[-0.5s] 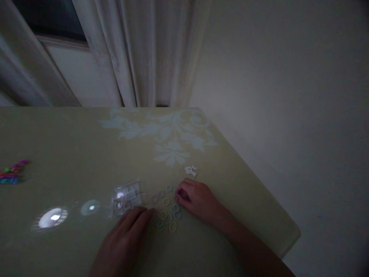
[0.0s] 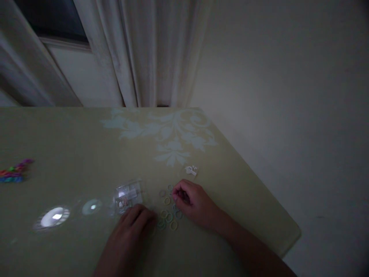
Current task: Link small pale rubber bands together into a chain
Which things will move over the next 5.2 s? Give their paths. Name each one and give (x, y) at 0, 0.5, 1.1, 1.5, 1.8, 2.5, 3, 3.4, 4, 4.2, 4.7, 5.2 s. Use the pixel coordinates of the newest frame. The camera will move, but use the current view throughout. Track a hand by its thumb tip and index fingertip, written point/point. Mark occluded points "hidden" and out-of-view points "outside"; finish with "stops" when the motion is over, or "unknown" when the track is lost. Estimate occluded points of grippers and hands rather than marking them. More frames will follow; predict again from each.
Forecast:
bunch of pink and purple rubber bands: hidden hidden (153, 212) (155, 217) (156, 220) (155, 221) (158, 226) (156, 223) (156, 222) (150, 218) (155, 223) (151, 224)
left hand: (147, 222)/(155, 221) (150, 220)/(154, 214) (148, 220)/(152, 212) (149, 221)/(154, 214) (150, 222)/(155, 217) (150, 224)/(152, 217) (152, 229)/(159, 223) (153, 226)/(156, 219) (150, 224)/(157, 220) (149, 220)/(150, 215) (148, 226)/(156, 219) (148, 224)/(151, 223)
right hand: (175, 198)/(174, 198) (168, 210)/(167, 209) (161, 205)/(160, 202) (164, 200)/(164, 200) (158, 216)/(159, 218) (181, 201)/(180, 200) (161, 222)/(163, 218) (177, 199)/(175, 197) (186, 201)/(183, 202) (183, 198)/(180, 198) (169, 212)/(171, 211) (163, 223)/(162, 220)

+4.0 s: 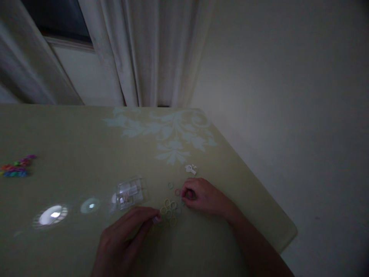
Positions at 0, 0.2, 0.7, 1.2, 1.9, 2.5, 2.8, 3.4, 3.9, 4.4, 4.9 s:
bunch of pink and purple rubber bands: (156, 219) (150, 214) (155, 219) (151, 220) (145, 213) (145, 213) (147, 214) (162, 231) (162, 232) (156, 225) (161, 231)
left hand: (150, 220)/(157, 216) (149, 216)/(150, 212) (149, 222)/(156, 215) (148, 219)/(152, 218) (143, 215)/(144, 212) (143, 215)/(144, 213) (147, 214)/(148, 213) (164, 227)/(165, 232) (166, 226)/(166, 232) (158, 218)/(158, 225) (159, 229)/(161, 234)
right hand: (186, 199)/(183, 200) (182, 197)/(179, 196) (169, 209)/(171, 209) (163, 219)/(162, 216) (164, 221)/(163, 221) (169, 204)/(172, 205) (169, 201)/(172, 202) (168, 211)/(169, 212) (168, 211)/(171, 211) (188, 187)/(189, 189) (171, 196)/(171, 197)

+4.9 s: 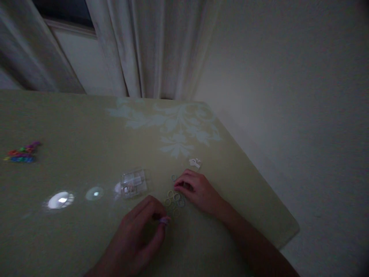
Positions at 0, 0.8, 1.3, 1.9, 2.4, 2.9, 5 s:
right hand: (175, 188)/(174, 188) (179, 190)/(179, 189) (163, 206)/(164, 200) (170, 201)/(172, 199) (163, 204)/(164, 195) (168, 193)/(167, 193) (361, 270)/(325, 244)

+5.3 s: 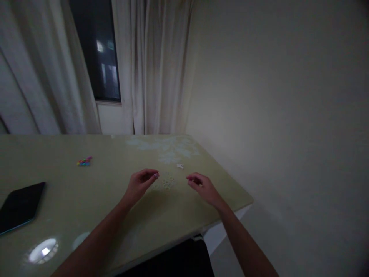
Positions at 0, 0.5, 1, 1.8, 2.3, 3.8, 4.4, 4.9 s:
left hand: (158, 176)/(158, 174) (138, 168)/(138, 167) (144, 174)/(147, 174) (141, 181)/(147, 183) (139, 182)/(146, 183) (163, 189)/(168, 187) (161, 187)/(163, 189) (159, 181)/(161, 181)
right hand: (189, 182)/(187, 180) (148, 178)/(147, 173) (148, 185)/(146, 183) (164, 173)/(162, 173) (168, 171)/(167, 171) (168, 176)/(167, 175) (170, 170)/(168, 172) (165, 176)/(165, 178)

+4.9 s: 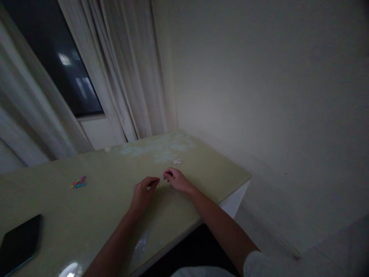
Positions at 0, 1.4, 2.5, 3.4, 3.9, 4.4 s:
left hand: (158, 181)/(160, 181) (156, 179)/(156, 179) (149, 180)/(151, 181) (150, 183)/(155, 184) (157, 181)/(159, 181) (158, 181)/(159, 180)
right hand: (164, 174)/(163, 177) (176, 175)/(176, 176) (173, 181)/(172, 181) (167, 178)/(169, 177) (163, 176)/(164, 178) (160, 179)/(160, 180)

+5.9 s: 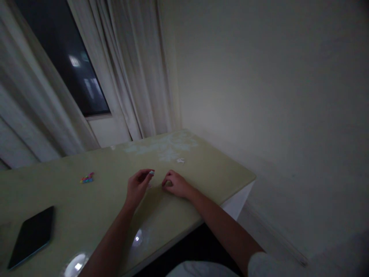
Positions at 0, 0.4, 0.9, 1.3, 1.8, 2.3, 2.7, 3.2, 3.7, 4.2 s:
bunch of pale green and blue rubber bands: (152, 173) (151, 174) (151, 173) (154, 175) (152, 174) (148, 171) (150, 173) (156, 176) (156, 174) (159, 173)
right hand: (163, 188)/(162, 186) (163, 189)/(163, 189) (165, 190)/(165, 189) (156, 173)/(157, 175) (157, 173)/(157, 174) (161, 185)/(160, 185) (160, 179)/(161, 180) (156, 173)/(158, 176) (154, 175)/(158, 175) (158, 174)/(160, 176)

